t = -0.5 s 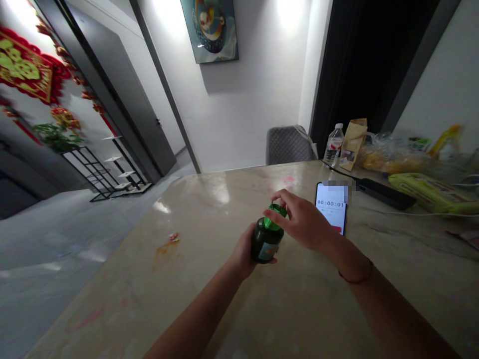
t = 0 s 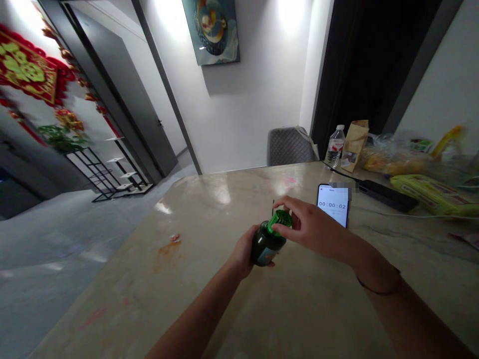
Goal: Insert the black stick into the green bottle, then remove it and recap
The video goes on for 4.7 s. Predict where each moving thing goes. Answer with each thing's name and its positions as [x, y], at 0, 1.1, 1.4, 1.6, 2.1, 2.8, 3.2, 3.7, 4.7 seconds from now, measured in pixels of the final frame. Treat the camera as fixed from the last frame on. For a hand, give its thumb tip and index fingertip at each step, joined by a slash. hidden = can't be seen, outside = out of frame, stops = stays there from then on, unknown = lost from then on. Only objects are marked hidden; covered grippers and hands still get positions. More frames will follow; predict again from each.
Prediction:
dark green glass bottle: [266, 246] [266, 248] [267, 249] [267, 249] [266, 248] [263, 246] [264, 245] [256, 239] [253, 240]
left hand: [262, 226]/[273, 231] [262, 229]/[273, 235] [264, 230]/[273, 235] [264, 231]/[274, 235] [262, 230]/[272, 235] [260, 230]/[270, 236] [259, 230]/[270, 235] [250, 226]/[260, 231] [247, 226]/[259, 230]
right hand: [276, 229]/[273, 215] [277, 233]/[274, 205] [277, 230]/[281, 219] [280, 235]/[279, 216] [278, 227]/[275, 205] [277, 228]/[275, 200] [284, 217]/[278, 200] [278, 214]/[277, 206] [276, 216]/[275, 204]

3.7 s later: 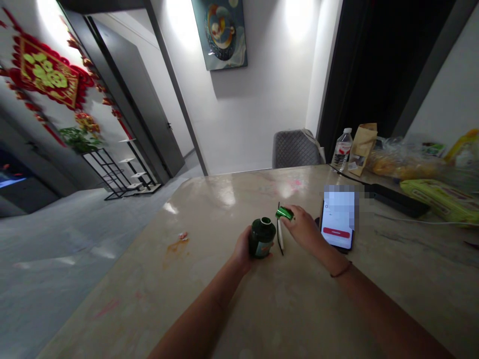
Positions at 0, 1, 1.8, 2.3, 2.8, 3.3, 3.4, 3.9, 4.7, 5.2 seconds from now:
short white stick: [281, 236] [281, 236] [281, 236] [281, 236] [281, 236] [279, 229] [278, 230] [287, 225] [268, 210] [265, 216]
left hand: [256, 226]/[266, 231] [253, 226]/[265, 230] [254, 221]/[261, 221] [247, 220]/[255, 221] [251, 230]/[254, 228] [249, 230]/[254, 230] [249, 230]/[254, 231] [250, 233]/[254, 232] stops
right hand: [283, 215]/[283, 207] [282, 217]/[280, 205] [258, 244]/[263, 218] [260, 244]/[263, 219] [279, 210]/[278, 203] [280, 234]/[283, 235] [280, 238]/[283, 239] [287, 227]/[286, 227] [271, 209]/[268, 199] [263, 219]/[257, 217]

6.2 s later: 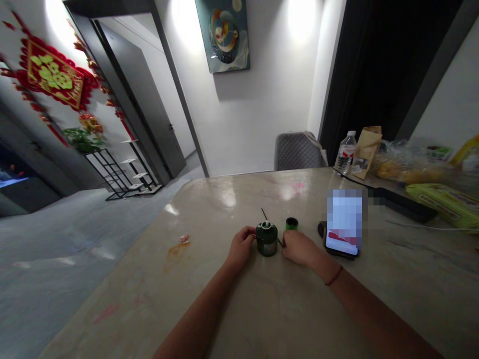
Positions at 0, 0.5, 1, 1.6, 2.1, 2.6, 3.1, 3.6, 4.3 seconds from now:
long thin black stick: [278, 239] [277, 231] [281, 197] [294, 191] [295, 190] [299, 192] [303, 189] [290, 198] [281, 207]
left hand: [255, 237]/[259, 235] [255, 236]/[259, 235] [255, 236]/[261, 234] [266, 227]/[267, 224] [266, 227]/[268, 229] [265, 227]/[266, 227] [263, 233]/[260, 222] [259, 231]/[263, 222] [255, 229]/[260, 221]
right hand: [288, 249]/[284, 249] [289, 244]/[286, 243] [282, 227]/[281, 228] [275, 218]/[275, 220] [282, 208]/[281, 211] [299, 192]/[298, 192] [295, 193]/[297, 194] [281, 207]/[282, 209] [270, 226]/[271, 217]

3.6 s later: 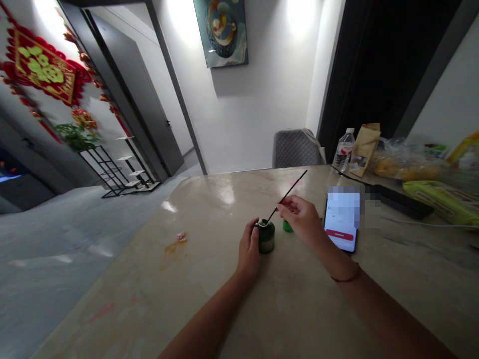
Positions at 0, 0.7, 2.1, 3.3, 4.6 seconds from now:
dark green glass bottle: [266, 237] [266, 237] [258, 219] [253, 205] [254, 205]
long thin black stick: [287, 195] [278, 205] [270, 190] [264, 179] [264, 181]
left hand: [256, 229]/[260, 220] [252, 227]/[257, 219] [229, 226]/[229, 223] [230, 228]/[231, 223] [233, 228]/[237, 226]
right hand: [278, 205]/[279, 206] [267, 223]/[268, 215] [254, 231]/[260, 214] [252, 216]/[256, 201] [253, 217]/[259, 195]

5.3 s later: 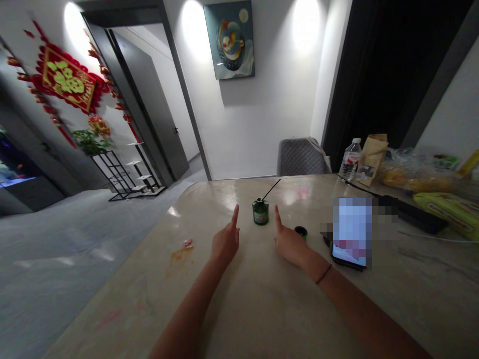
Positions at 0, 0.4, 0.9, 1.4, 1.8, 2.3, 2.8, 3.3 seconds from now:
long thin black stick: [271, 189] [271, 189] [272, 189] [275, 176] [287, 218] [294, 238] [294, 244] [294, 244]
short white stick: hidden hidden hidden hidden [290, 244] [292, 256] stops
left hand: [239, 232]/[237, 210] [247, 239]/[249, 220] [234, 232]/[238, 230] stops
right hand: [281, 238]/[274, 209] [281, 240]/[272, 213] [259, 200]/[263, 198] [267, 182]/[268, 184] [286, 220]/[288, 223] [286, 232]/[283, 225] [282, 231]/[278, 218] [256, 216]/[263, 202]

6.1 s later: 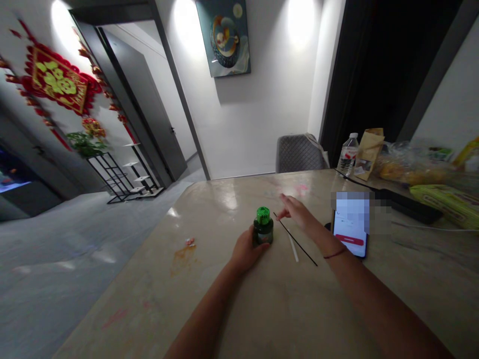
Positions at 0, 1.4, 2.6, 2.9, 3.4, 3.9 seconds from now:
dark green glass bottle: [263, 231] [260, 229] [262, 215] stops
shiny green bottle cap: [263, 215] [259, 212] [260, 200] stops
long thin black stick: [294, 238] [295, 244] [282, 225] [281, 223] stops
short white stick: [293, 248] [293, 246] [281, 229] [278, 223] [274, 224] [275, 218]
left hand: [267, 246]/[262, 226] [261, 243]/[255, 229] [263, 239]/[262, 227] [263, 239]/[260, 222] [264, 238]/[256, 221] [260, 237]/[254, 225]
right hand: [281, 196]/[275, 201] [292, 244]/[291, 241] [278, 223]/[279, 220] [276, 218]/[277, 216] [274, 222]/[270, 218] [277, 226]/[274, 227]

